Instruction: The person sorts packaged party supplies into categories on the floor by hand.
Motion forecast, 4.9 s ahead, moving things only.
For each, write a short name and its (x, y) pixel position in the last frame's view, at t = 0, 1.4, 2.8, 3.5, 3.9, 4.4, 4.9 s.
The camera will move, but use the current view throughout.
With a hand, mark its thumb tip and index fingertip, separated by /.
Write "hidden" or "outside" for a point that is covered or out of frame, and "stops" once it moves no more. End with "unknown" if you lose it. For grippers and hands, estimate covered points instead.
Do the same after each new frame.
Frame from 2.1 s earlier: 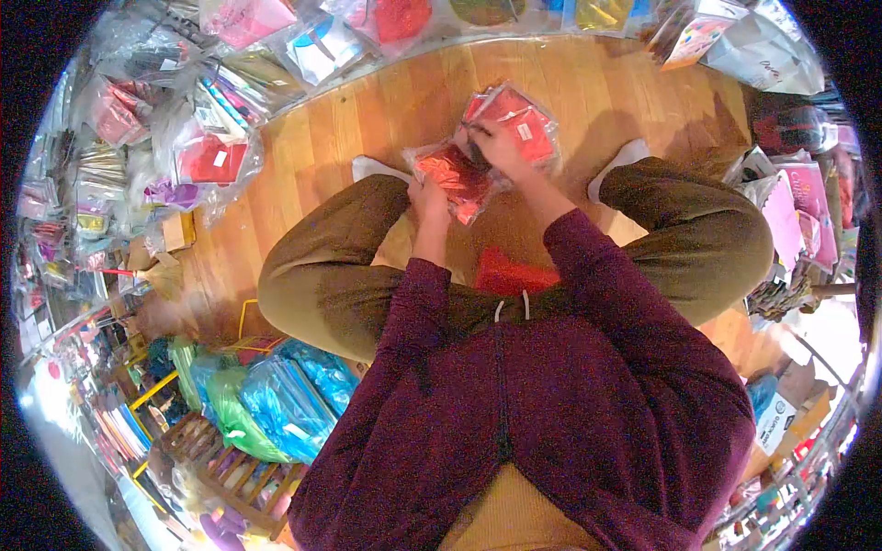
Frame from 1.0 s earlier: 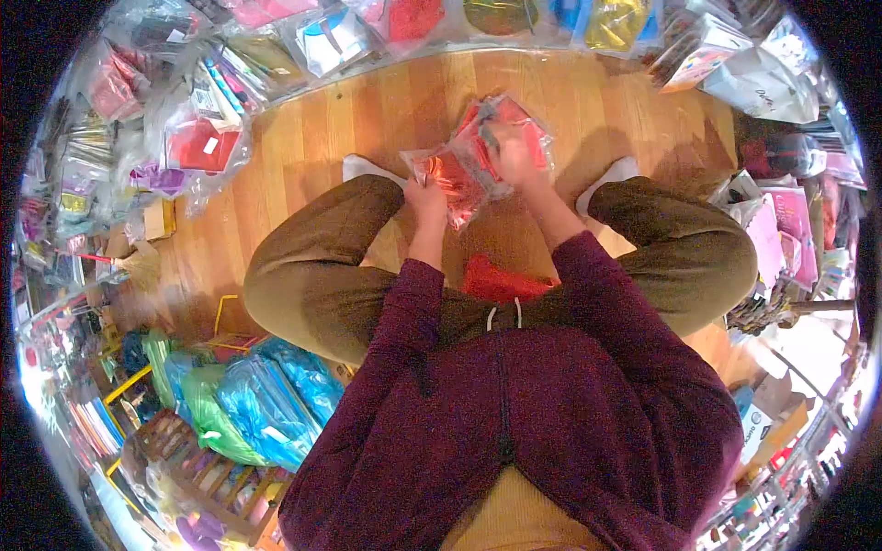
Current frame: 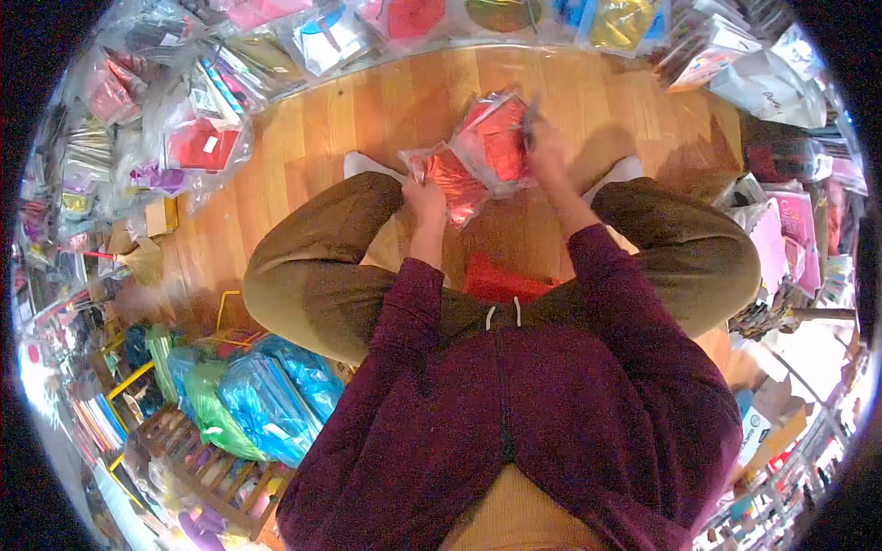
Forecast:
dark gray wiping cloth: (529, 124) (531, 170) (465, 168) (525, 158) stops
right hand: (526, 138)/(526, 127) (527, 162)/(522, 151) (469, 182)/(471, 178) (524, 148)/(526, 143) (532, 146)/(535, 144) stops

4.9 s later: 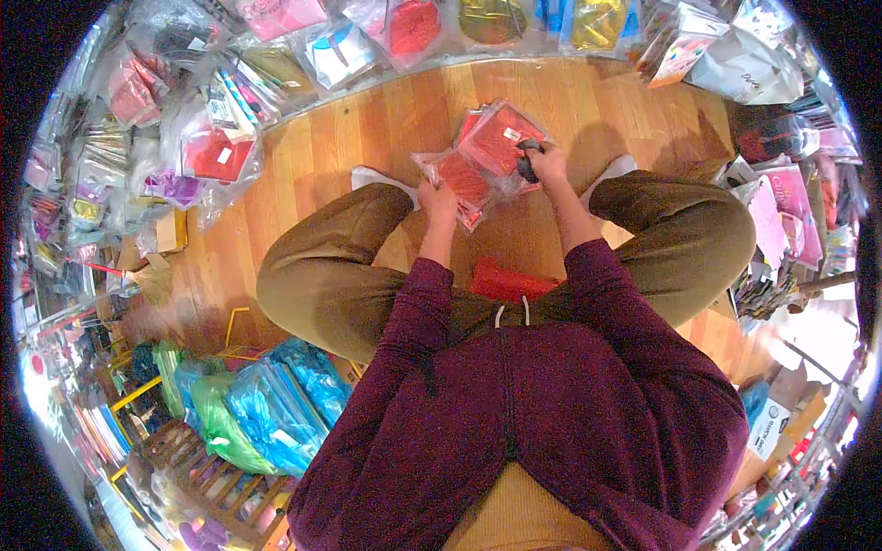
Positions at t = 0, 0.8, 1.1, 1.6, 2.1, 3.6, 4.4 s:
dark gray wiping cloth: (528, 163) (517, 157) (511, 152) (514, 158) (524, 155) (503, 164) (485, 181)
left hand: (441, 178)/(440, 179) (455, 176)/(451, 172) (458, 176)/(454, 173) (456, 172)/(452, 168) (461, 174)/(457, 169) (461, 167)/(456, 164) (447, 176)/(448, 174)
right hand: (529, 150)/(533, 148) (518, 145)/(524, 143) (508, 140)/(514, 136) (512, 146)/(517, 139) (524, 139)/(528, 134) (505, 153)/(506, 149) (492, 189)/(484, 179)

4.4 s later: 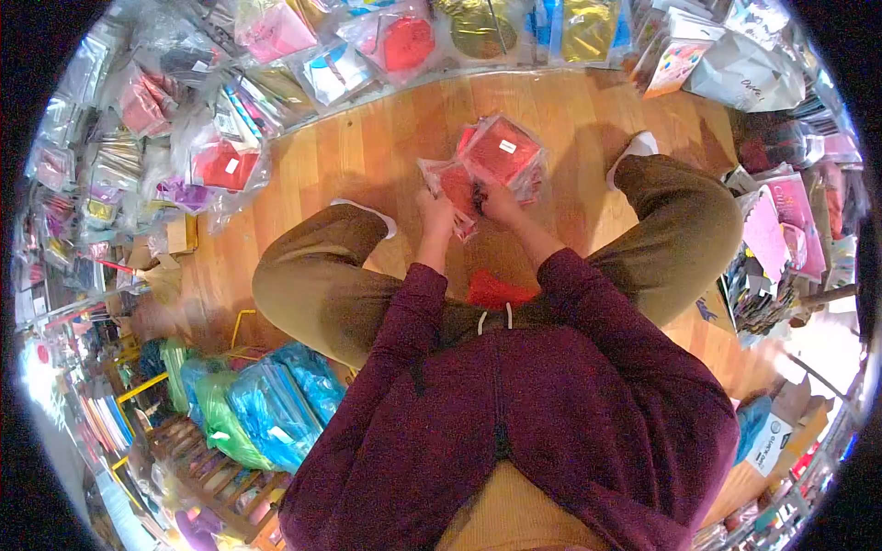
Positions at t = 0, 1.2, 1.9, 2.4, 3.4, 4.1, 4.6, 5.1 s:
dark gray wiping cloth: (478, 194) (482, 146) (462, 159) (484, 141) (515, 163) (565, 167) (560, 204) (558, 188)
red packet with white label: hidden (506, 152) (505, 149) (507, 158) (496, 158) (515, 171) (518, 168) (515, 163)
right hand: (484, 202)/(478, 193) (492, 158)/(486, 139) (475, 164)/(465, 151) (493, 153)/(490, 137) (516, 176)/(518, 155) (569, 166)/(569, 166) (559, 175)/(550, 180) (561, 172)/(559, 172)

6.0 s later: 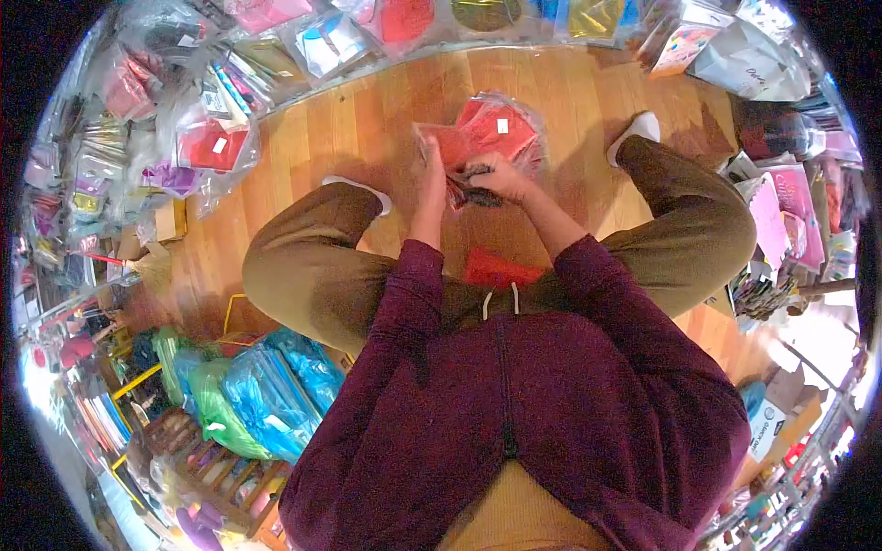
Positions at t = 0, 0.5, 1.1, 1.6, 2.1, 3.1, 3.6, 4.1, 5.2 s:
bunch of red packets in clear plastic: (445, 156) (441, 155) (433, 174) (437, 186) (434, 172) (439, 165) (438, 164) (440, 163) (444, 160)
dark gray wiping cloth: (477, 186) (441, 173) (465, 170) (420, 166) (463, 167) (485, 129) (537, 107) (544, 140) (553, 193)
red packet with white label: hidden hidden hidden hidden hidden (491, 132) (494, 137) (502, 141) (511, 159)
left hand: (428, 144)/(432, 142) (429, 156)/(432, 161) (411, 171)/(419, 177) (416, 167)/(417, 172) (415, 168)/(417, 171) (419, 166)/(420, 174) (419, 164)/(421, 170) (421, 166)/(420, 168) (426, 158)/(424, 161)
right hand: (468, 183)/(466, 180) (448, 166)/(443, 149) (474, 175)/(469, 170) (426, 160)/(414, 149) (470, 176)/(469, 172) (491, 144)/(486, 126) (534, 121)/(534, 114) (541, 152)/(543, 149) (546, 171)/(543, 176)

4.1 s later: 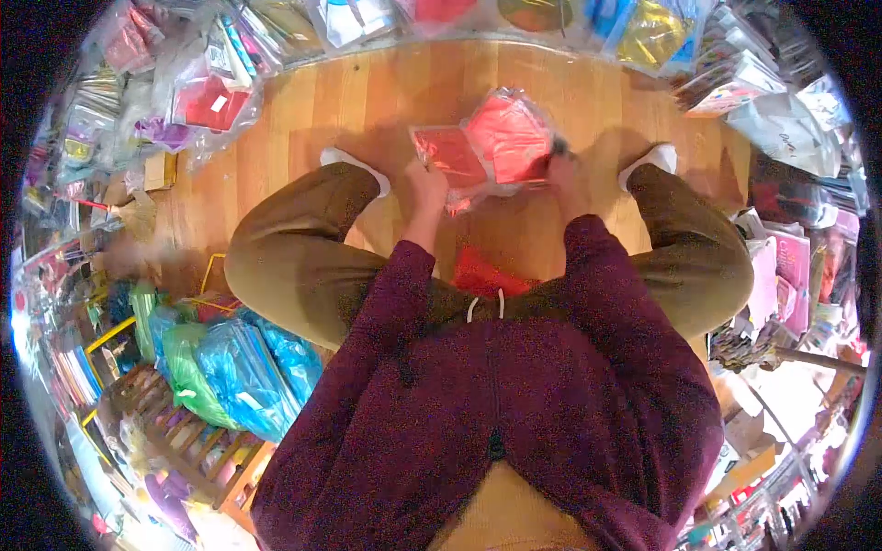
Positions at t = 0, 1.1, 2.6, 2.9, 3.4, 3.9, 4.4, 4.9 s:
dark gray wiping cloth: (558, 149) (558, 206) (459, 150) (474, 170) (451, 157) (434, 146) (454, 168) (500, 137)
red packet with white label: (515, 142) (522, 163) (510, 140) (510, 140) (510, 140) (510, 140) (510, 140) hidden
right hand: (553, 161)/(556, 158) (555, 183)/(551, 187) (458, 155)/(461, 143) (475, 182)/(473, 173) (457, 163)/(450, 155) (441, 155)/(432, 140) (464, 178)/(454, 166) (500, 148)/(500, 132)

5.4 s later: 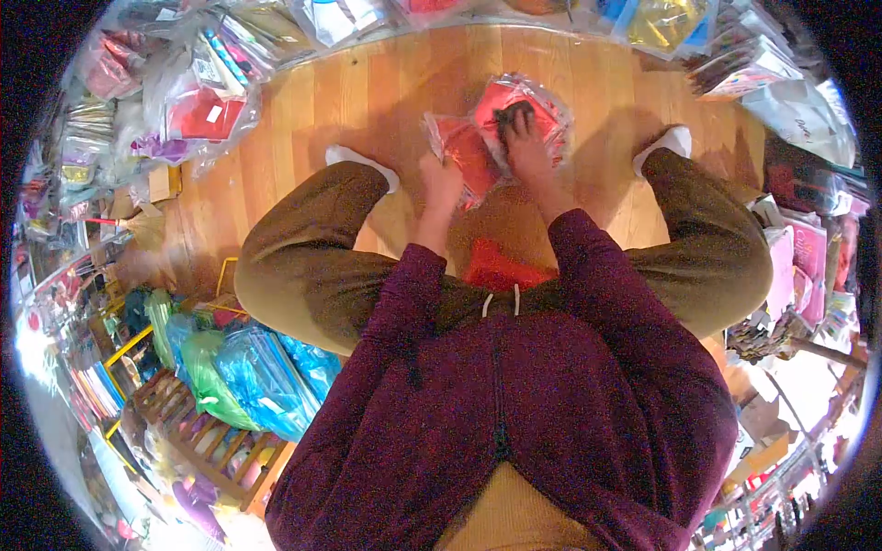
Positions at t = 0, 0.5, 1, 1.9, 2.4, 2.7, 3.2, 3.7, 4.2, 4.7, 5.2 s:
dark gray wiping cloth: (511, 118) (489, 111) (557, 96) (570, 147) (557, 152) (496, 190) (513, 139) (476, 143) (514, 163) (501, 150) (496, 120)
red packet with white label: (518, 120) (522, 119) (516, 125) (525, 126) (520, 126) (506, 120) (506, 120) (506, 120) (506, 120) (512, 122) (502, 130)
right hand: (514, 139)/(510, 119) (499, 123)/(497, 111) (554, 109)/(553, 106) (582, 134)/(581, 138) (559, 134)/(555, 132) (486, 176)/(485, 167) (503, 138)/(501, 133) (473, 153)/(472, 142) (512, 163)/(509, 157) (507, 170)/(497, 154) (504, 121)/(493, 113)

